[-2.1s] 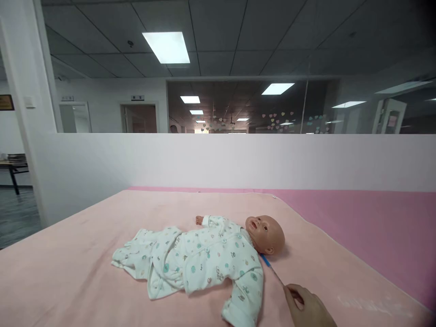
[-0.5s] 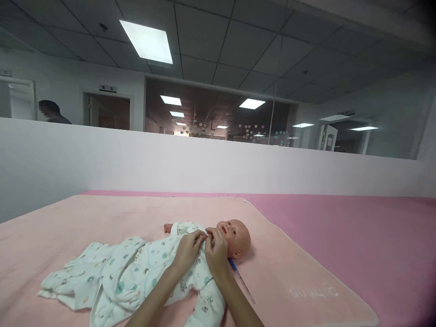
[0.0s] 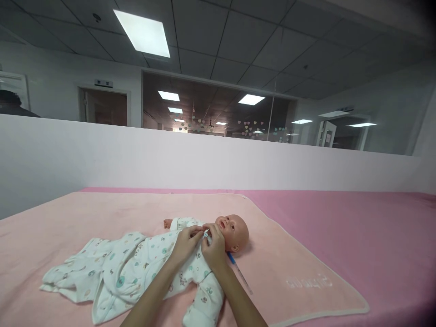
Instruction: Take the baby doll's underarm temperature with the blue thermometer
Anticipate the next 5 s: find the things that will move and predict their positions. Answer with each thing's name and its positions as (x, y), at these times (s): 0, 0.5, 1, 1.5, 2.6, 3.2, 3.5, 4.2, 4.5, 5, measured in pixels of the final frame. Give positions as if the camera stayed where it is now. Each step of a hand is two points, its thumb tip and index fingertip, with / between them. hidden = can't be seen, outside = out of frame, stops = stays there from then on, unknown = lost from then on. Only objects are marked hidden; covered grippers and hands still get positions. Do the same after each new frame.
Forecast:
left hand: (203, 232)/(208, 228) (203, 230)/(208, 227) (203, 229)/(208, 225) (192, 243)/(197, 237) (190, 240)/(190, 240) (191, 246)/(194, 240) (189, 244)/(191, 243) (190, 242)/(189, 244) (189, 244)/(191, 244) (187, 241)/(187, 243)
right hand: (209, 239)/(203, 230) (209, 235)/(202, 234) (210, 236)/(206, 224) (210, 238)/(203, 233) (201, 239)/(195, 239) stops

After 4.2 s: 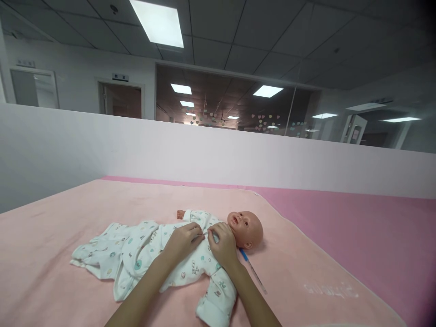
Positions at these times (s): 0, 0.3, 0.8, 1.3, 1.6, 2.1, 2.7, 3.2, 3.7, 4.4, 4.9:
blue-tipped thermometer: (253, 271) (253, 271) (253, 271) (253, 271) (253, 271) (253, 271) (253, 271) (253, 271) (253, 271) (253, 271) (247, 256)
left hand: (202, 235)/(202, 237) (201, 237)/(203, 237) (200, 234)/(200, 236) (194, 250)/(181, 246) (185, 246)/(185, 250) (187, 244)/(181, 247) (180, 250)/(177, 256) (181, 239)/(179, 245) (216, 221)/(219, 219) (215, 232)/(218, 231) (204, 213)/(207, 220)
right hand: (212, 232)/(208, 235) (212, 232)/(208, 234) (213, 230)/(209, 233) (215, 230)/(211, 234) (215, 230)/(211, 233) (215, 230)/(211, 234) (215, 230)/(211, 234) (215, 231)/(212, 234) (214, 231)/(212, 234) (249, 252)/(247, 251) unknown

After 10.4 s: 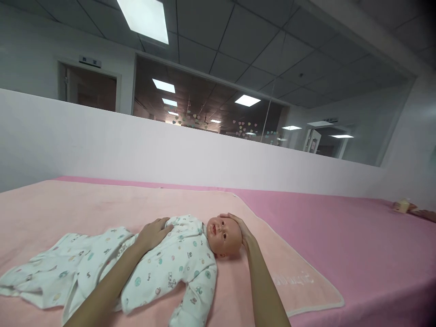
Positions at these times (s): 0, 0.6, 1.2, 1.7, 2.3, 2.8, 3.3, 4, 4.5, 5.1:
left hand: (172, 224)/(171, 220) (172, 224)/(171, 220) (167, 221)/(171, 219) (168, 222)/(171, 219) (168, 222)/(171, 219) (169, 223)/(172, 221) (170, 221)/(172, 221) (180, 217)/(183, 224) (179, 216)/(183, 217) (186, 232)/(191, 227)

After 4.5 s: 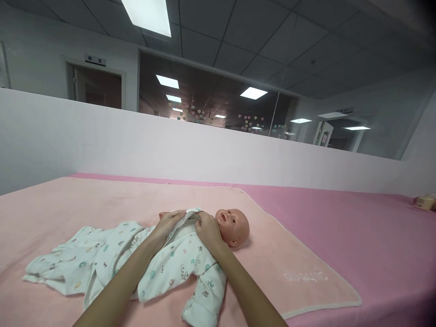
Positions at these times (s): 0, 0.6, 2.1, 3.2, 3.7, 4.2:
blue-tipped thermometer: hidden (205, 223) (190, 211) (191, 213) (228, 220) (247, 267)
left hand: (189, 211)/(192, 212) (196, 227)/(200, 222) (176, 208)/(179, 214) (177, 212)/(181, 211) (184, 210)/(188, 212) (208, 238)/(215, 234)

